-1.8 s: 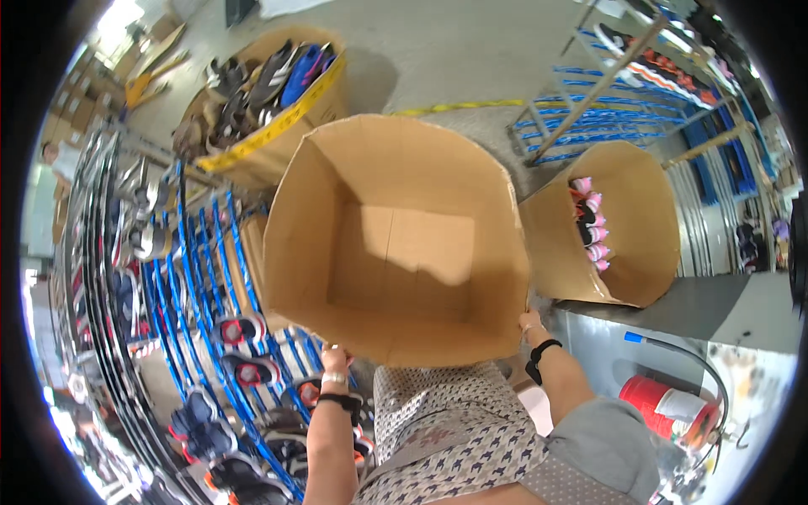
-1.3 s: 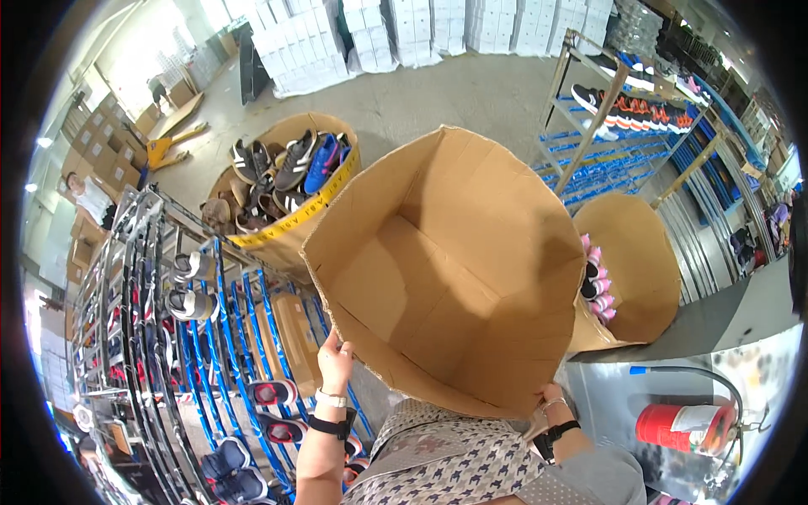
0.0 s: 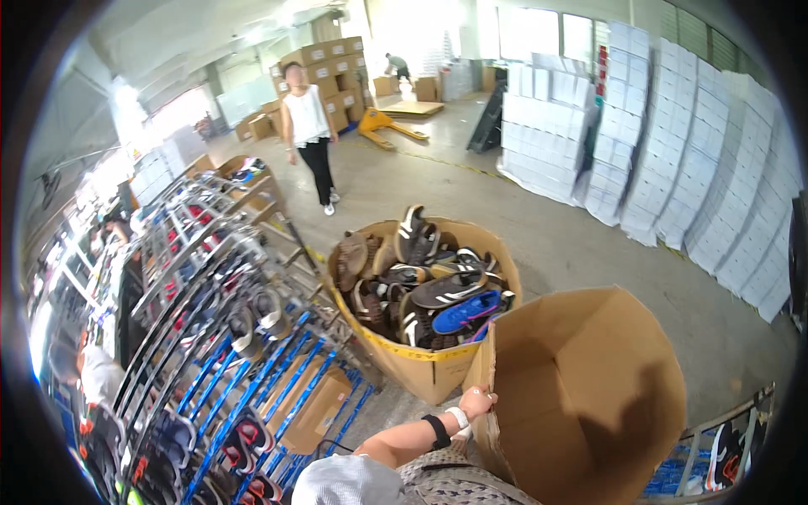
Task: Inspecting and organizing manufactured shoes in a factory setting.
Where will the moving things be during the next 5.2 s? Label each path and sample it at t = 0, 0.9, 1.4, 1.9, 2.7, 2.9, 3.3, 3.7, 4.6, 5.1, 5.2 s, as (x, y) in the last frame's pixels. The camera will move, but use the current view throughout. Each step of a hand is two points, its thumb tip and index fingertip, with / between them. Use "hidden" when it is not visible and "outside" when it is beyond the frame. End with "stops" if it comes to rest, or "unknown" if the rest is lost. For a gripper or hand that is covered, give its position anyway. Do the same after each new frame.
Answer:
empty cardboard box: (581, 398) (608, 253) (519, 209) stops
yellow-taped cardboard box full of sneakers: (423, 297) (423, 297) (423, 297) (422, 295) (434, 309) (438, 320) (441, 338) stops
left hand: (494, 395)/(491, 397) (543, 329)/(543, 324) (449, 410)/(428, 402) (424, 380)/(423, 382) (445, 383)/(442, 384) (479, 397)/(476, 398) (464, 437)/(463, 438) (409, 432)/(407, 431) (415, 422)/(414, 421) (421, 417)/(420, 417) (420, 418)/(420, 418)
right hand: (596, 473)/(599, 464) (605, 329)/(605, 331) (523, 317)/(517, 310) (469, 373)/(468, 373) (477, 385)/(480, 384) (507, 388)/(510, 385) (505, 430)/(505, 432) (479, 435)/(480, 437) (466, 434)/(466, 435) (472, 431)/(472, 434) (473, 431)/(473, 432)

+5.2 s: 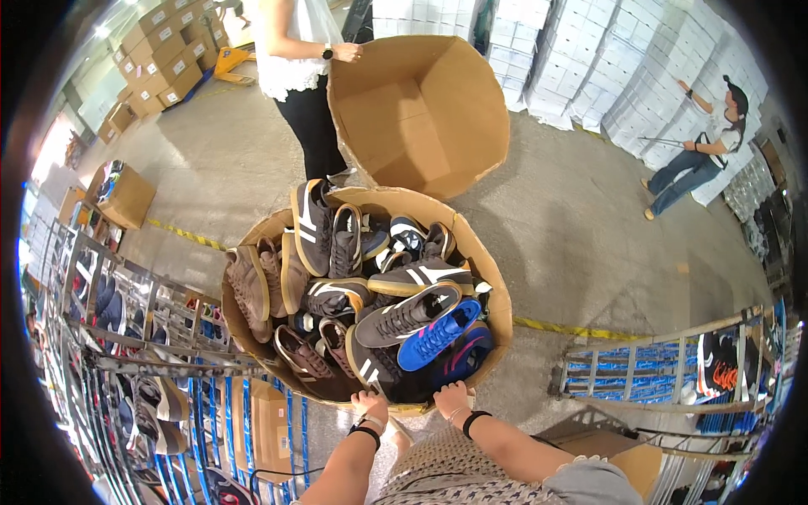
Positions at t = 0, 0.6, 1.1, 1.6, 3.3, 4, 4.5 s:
yellow-taped cardboard box full of sneakers: (367, 299) (373, 300) (366, 306) (357, 309) (373, 332) (397, 341) (408, 354)
left hand: (379, 403)/(378, 402) (370, 407)/(370, 406) (372, 410)/(372, 410) (367, 416)/(365, 410) (353, 430)/(353, 428) (416, 434)/(411, 428) (443, 427)/(441, 427)
right hand: (441, 399)/(442, 399) (434, 401)/(435, 401) (445, 405)/(445, 403) (436, 424)/(436, 411) (457, 411)/(461, 410) (445, 419)/(446, 420) (474, 412)/(480, 404)

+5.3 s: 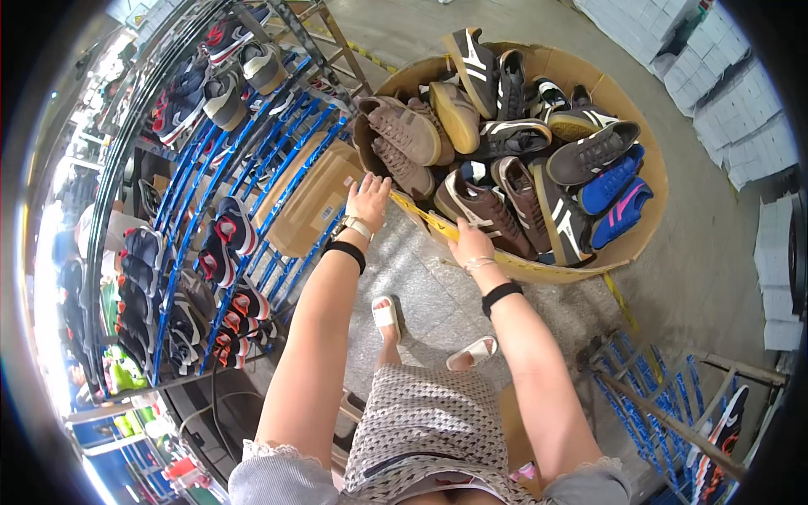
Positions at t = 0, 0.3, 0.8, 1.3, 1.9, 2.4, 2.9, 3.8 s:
yellow-taped cardboard box full of sneakers: (509, 162) (492, 149) (492, 145) (502, 189) (486, 235) (520, 282) (490, 276) (478, 294)
left hand: (376, 206)/(388, 178) (379, 188)/(386, 187) (376, 190)/(374, 192) (419, 294)/(417, 296) (392, 340)/(391, 338) (373, 334)/(369, 328) (420, 416)/(415, 416) (325, 363)/(325, 358)
right hand: (455, 243)/(464, 224) (444, 232)/(449, 225) (398, 211)/(400, 217) (448, 310)/(454, 313) (431, 353)/(433, 353) (398, 360)/(398, 359) (469, 418)/(470, 417) (371, 410)/(374, 411)

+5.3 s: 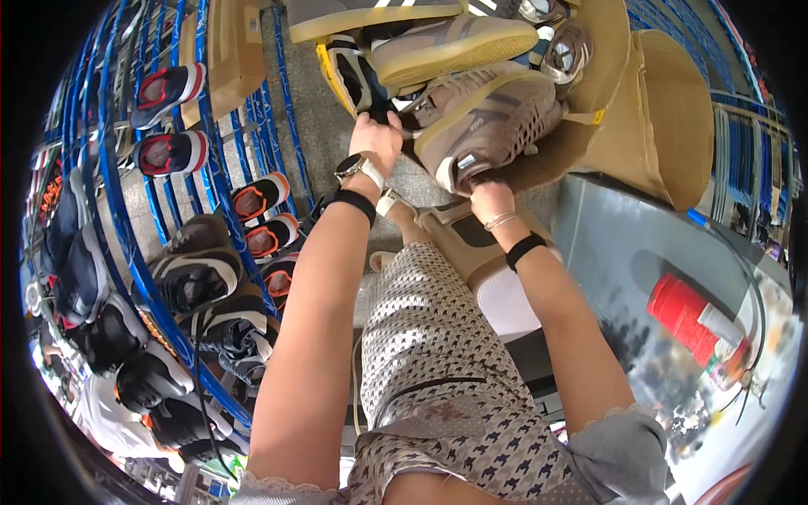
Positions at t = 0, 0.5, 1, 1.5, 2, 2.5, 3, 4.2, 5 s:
yellow-taped cardboard box full of sneakers: (473, 76) (463, 79) (454, 77) (437, 159) (515, 431) stops
brown suede Gola sneaker: (486, 126) (486, 126) (486, 126) (486, 126) (486, 126) (483, 167) (474, 154) hidden (446, 345)
brown suede Gola sneaker: (530, 133) (530, 133) (530, 133) (530, 133) (530, 133) (520, 129) hidden hidden (416, 248)
left hand: (390, 137)/(388, 128) (429, 220)/(425, 220) (431, 258)/(428, 260) (428, 250)/(426, 244) (442, 360)/(431, 352) (441, 358)/(435, 351) (443, 355)/(435, 349) (482, 376)/(472, 368) (481, 377)/(454, 390)
right hand: (474, 196)/(476, 200) (505, 226)/(505, 226) (497, 273)/(498, 271) (488, 252)/(487, 250) (486, 261)/(476, 243) (510, 260)/(513, 253) (509, 237)/(504, 224) (508, 231)/(487, 221) (491, 359)/(491, 361)

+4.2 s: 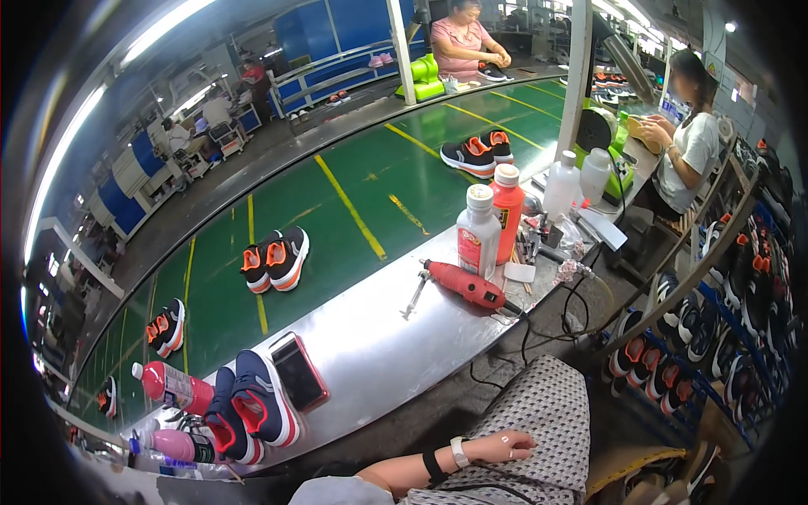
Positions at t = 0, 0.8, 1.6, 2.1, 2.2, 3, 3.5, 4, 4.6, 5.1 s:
brown suede Gola sneaker: hidden (552, 431) (561, 429) (557, 453) (557, 451) (550, 452) (547, 457) (546, 456) (530, 455) (535, 448)
brown suede Gola sneaker: hidden (569, 447) (575, 443) (584, 456) stops
left hand: (530, 456)/(532, 449) (521, 450)/(519, 409) (527, 437)/(549, 416) (538, 415)/(555, 395) (537, 407)/(549, 388) (546, 458)/(556, 429) (568, 439)/(583, 418) (569, 423)/(583, 405) (553, 428)/(570, 412) (566, 456)/(570, 452)
right hand: outside (567, 484)/(565, 482) (535, 484)/(535, 480) (574, 490)/(571, 471) (575, 486)/(572, 463) (558, 502)/(557, 498) (555, 496)/(556, 491) (564, 496)/(568, 487) (541, 500)/(543, 494) (556, 500)/(557, 484)

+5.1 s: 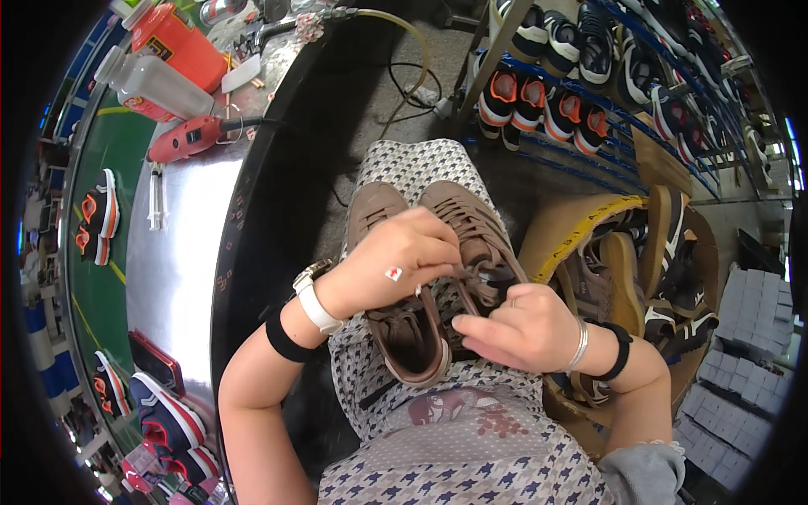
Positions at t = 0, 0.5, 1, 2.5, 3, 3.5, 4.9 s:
brown suede Gola sneaker: (395, 288) (395, 288) (395, 288) (395, 288) (395, 288) (369, 263) (59, 374)
left hand: (449, 272)/(452, 265) (448, 326)/(450, 309) (468, 316)/(474, 295) (427, 232)/(433, 192) (414, 235)/(422, 195) (413, 332)/(366, 243) (217, 330)/(194, 325)
right hand: (475, 344)/(455, 326) (495, 283)/(499, 263) (509, 273)/(499, 238) (475, 318)/(515, 301) (450, 325)/(478, 297) (497, 357)/(514, 331) (73, 272)/(61, 292)

